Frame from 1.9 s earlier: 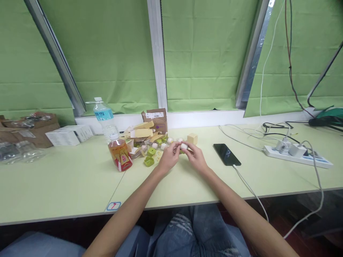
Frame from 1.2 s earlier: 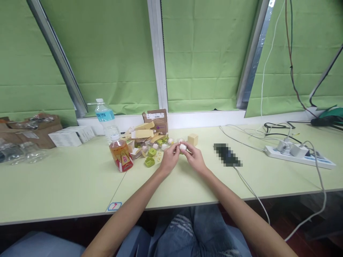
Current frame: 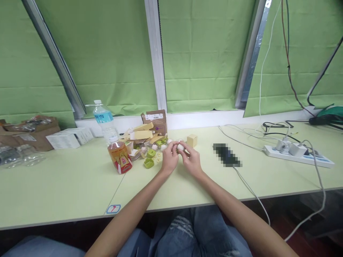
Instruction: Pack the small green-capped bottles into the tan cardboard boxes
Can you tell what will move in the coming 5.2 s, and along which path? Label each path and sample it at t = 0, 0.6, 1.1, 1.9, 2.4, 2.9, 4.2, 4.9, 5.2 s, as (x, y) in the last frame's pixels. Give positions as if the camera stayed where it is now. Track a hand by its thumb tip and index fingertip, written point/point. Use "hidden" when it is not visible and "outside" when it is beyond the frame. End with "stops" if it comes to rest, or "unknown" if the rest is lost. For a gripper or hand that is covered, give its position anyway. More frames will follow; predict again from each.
left hand: (176, 146)/(180, 144) (177, 146)/(180, 144) (177, 145)/(181, 143) (179, 146)/(182, 143) (180, 145)/(178, 145) (182, 144)/(180, 144) (181, 148)/(182, 151) (183, 151)/(185, 154) (179, 143)/(181, 144)

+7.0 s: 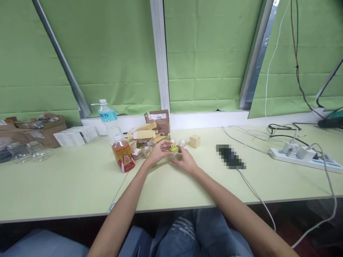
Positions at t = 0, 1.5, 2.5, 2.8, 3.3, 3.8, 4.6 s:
green plastic cap: (174, 149) (180, 155) (180, 153) (184, 151) stops
small tan cardboard box: (145, 134) (145, 134) (145, 134) (147, 133) (154, 140) (155, 138) (168, 138)
left hand: (175, 155)/(172, 144) (168, 142)/(169, 143) (149, 149)/(143, 137) (146, 150)/(143, 138) (145, 150)/(145, 141) (156, 143)/(155, 144) (158, 140)/(161, 138)
right hand: (173, 160)/(175, 147) (177, 160)/(178, 147) (178, 157)/(179, 153) (182, 154)/(184, 151) (183, 154)/(184, 150) (182, 154)/(184, 150) (180, 153)/(179, 145)

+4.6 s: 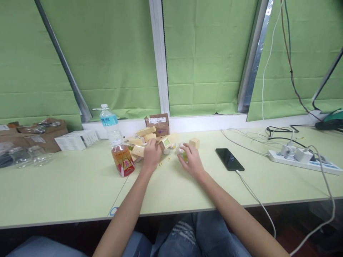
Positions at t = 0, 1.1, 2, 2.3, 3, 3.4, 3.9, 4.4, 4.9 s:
green plastic cap: (184, 155) hidden hidden (185, 157) (186, 154) (186, 153) (186, 149) (186, 151) (190, 150)
small tan cardboard box: (168, 142) (175, 153) (178, 149) (178, 147) (178, 147) (170, 149) (175, 157) (175, 157) (178, 158)
left hand: (158, 144)/(161, 142) (175, 148)/(174, 139) (183, 157)/(181, 143) (182, 155)/(181, 143) (182, 153)/(176, 144) (173, 151)/(168, 144) (174, 152)/(175, 148) (174, 153)/(176, 148) (177, 155)/(179, 149)
right hand: (179, 157)/(179, 148) (184, 156)/(179, 149) (183, 152)/(187, 153) (184, 151)/(188, 150) (178, 157)/(185, 144) (183, 157)/(185, 148) (182, 153)/(185, 145) (182, 156)/(185, 147) (186, 153)/(190, 146)

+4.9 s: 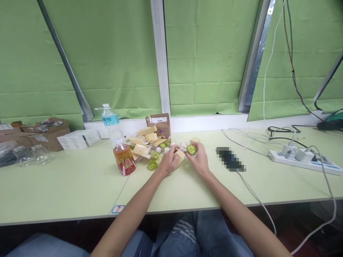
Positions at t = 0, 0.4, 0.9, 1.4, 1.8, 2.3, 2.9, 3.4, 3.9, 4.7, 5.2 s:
small tan cardboard box: (179, 157) (179, 157) (180, 159) (180, 162) (180, 161) (178, 161) (182, 160) (184, 156) (195, 143) stops
left hand: (178, 154)/(181, 148) (178, 153)/(180, 147) (179, 153)/(180, 147) (179, 151)/(178, 147) (181, 151)/(181, 150) (175, 147)/(177, 146) (180, 155)/(185, 152) (181, 154)/(179, 148) (175, 152)/(176, 149) (169, 159)/(168, 157) (163, 161)/(163, 161)
right hand: (188, 153)/(191, 146) (185, 154)/(190, 148) (184, 151)/(188, 149) (183, 153)/(182, 149) (182, 155)/(183, 151) (181, 155)/(180, 156) (186, 151)/(184, 154) (183, 157)/(185, 149) (194, 147)/(199, 142) (193, 150)/(191, 146) unknown

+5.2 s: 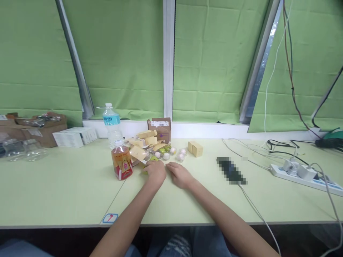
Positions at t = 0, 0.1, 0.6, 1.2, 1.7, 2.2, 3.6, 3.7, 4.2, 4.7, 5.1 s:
green plastic cap: hidden hidden hidden (175, 159) (178, 161) (180, 162) (179, 160) (179, 160) (182, 162) stops
left hand: (161, 167)/(161, 166) (162, 168)/(163, 166) (180, 168)/(176, 160) (177, 164)/(176, 157) (180, 165)/(182, 158) (181, 167)/(184, 159) (181, 165)/(184, 156) (181, 165)/(184, 156) (181, 167)/(187, 158) stops

